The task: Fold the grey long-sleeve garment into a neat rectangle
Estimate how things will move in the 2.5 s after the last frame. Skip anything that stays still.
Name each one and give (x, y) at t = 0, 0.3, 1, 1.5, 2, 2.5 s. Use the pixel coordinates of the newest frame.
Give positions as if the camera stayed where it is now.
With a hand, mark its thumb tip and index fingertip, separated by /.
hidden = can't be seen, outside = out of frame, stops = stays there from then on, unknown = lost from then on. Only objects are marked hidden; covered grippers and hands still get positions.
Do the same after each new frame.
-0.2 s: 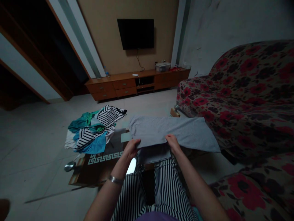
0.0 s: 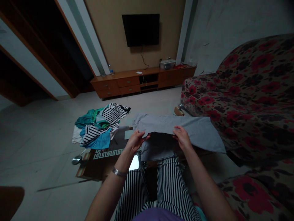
grey shirt: (177, 128) (174, 132) (172, 134) (173, 134) (176, 137) (174, 138)
left hand: (145, 134)/(145, 132) (147, 161)/(147, 160) (152, 178)/(153, 176) (146, 183)/(151, 181) (135, 146)/(130, 139) (129, 144)/(128, 139)
right hand: (173, 132)/(174, 130) (173, 152)/(173, 149) (158, 155)/(155, 151) (157, 167)/(149, 164) (154, 159)/(154, 154) (152, 164)/(150, 165)

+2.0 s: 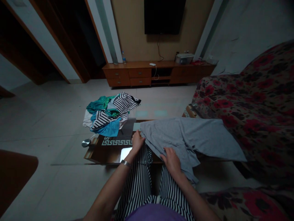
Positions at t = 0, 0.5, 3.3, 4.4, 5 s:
grey shirt: (189, 136) (188, 137) (167, 120) (178, 119) (177, 120)
left hand: (144, 138)/(140, 131) (138, 135)/(137, 131) unknown
right hand: (163, 155)/(163, 150) (161, 160)/(159, 160) (221, 119)/(218, 121) (229, 139)/(231, 141) (235, 136)/(234, 133)

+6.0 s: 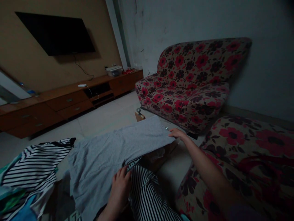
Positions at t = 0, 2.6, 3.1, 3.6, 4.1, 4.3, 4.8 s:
grey shirt: (120, 149) (130, 144) (131, 147) (131, 148) (133, 148) (134, 149) (129, 148)
left hand: (127, 180)/(133, 171) (173, 148)/(174, 141) (91, 140)/(87, 139) (71, 158)/(70, 160) (82, 143)/(80, 143) (82, 143)/(79, 143) (113, 135)/(112, 130)

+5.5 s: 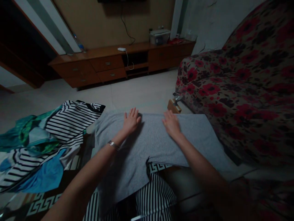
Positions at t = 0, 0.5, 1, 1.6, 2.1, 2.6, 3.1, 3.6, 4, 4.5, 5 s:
grey shirt: (154, 141) (154, 141) (154, 141) (155, 145) (158, 159) (156, 163) (158, 161) (159, 159) (157, 161) (155, 163) (157, 165)
left hand: (138, 118)/(136, 111) (125, 130)/(126, 123) (117, 154)/(118, 143) outside/(110, 208) outside (71, 220)/(81, 214) (81, 181)/(83, 180) (86, 186)/(85, 184) (81, 190)/(81, 188) outside/(84, 214) outside/(88, 209)
right hand: (165, 119)/(167, 113) (187, 117)/(190, 112) (209, 148)/(210, 140) (217, 181)/(210, 171) (202, 203)/(191, 192) outside outside outside outside outside outside

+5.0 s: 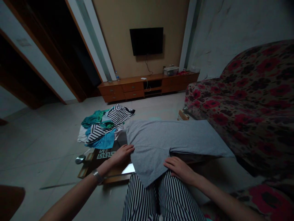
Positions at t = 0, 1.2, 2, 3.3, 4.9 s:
grey shirt: (172, 138) (169, 145) (170, 144) (159, 141) (186, 137)
left hand: (128, 153)/(136, 149) (128, 168)/(130, 168) (128, 157)/(127, 156) (133, 132)/(131, 127) (214, 114)/(212, 114)
right hand: (172, 172)/(163, 165) (170, 167)/(166, 169) (171, 153)/(170, 147) (208, 125)/(208, 123) (250, 144)/(246, 146)

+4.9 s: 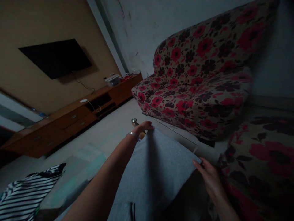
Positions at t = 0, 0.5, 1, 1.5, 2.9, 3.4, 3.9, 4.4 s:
grey shirt: (136, 184) (119, 205) outside outside outside outside outside (101, 194)
left hand: (154, 127)/(153, 127) (123, 120)/(126, 123) (17, 212)/(33, 204) unknown
right hand: (193, 160)/(193, 158) (158, 196)/(164, 184) unknown

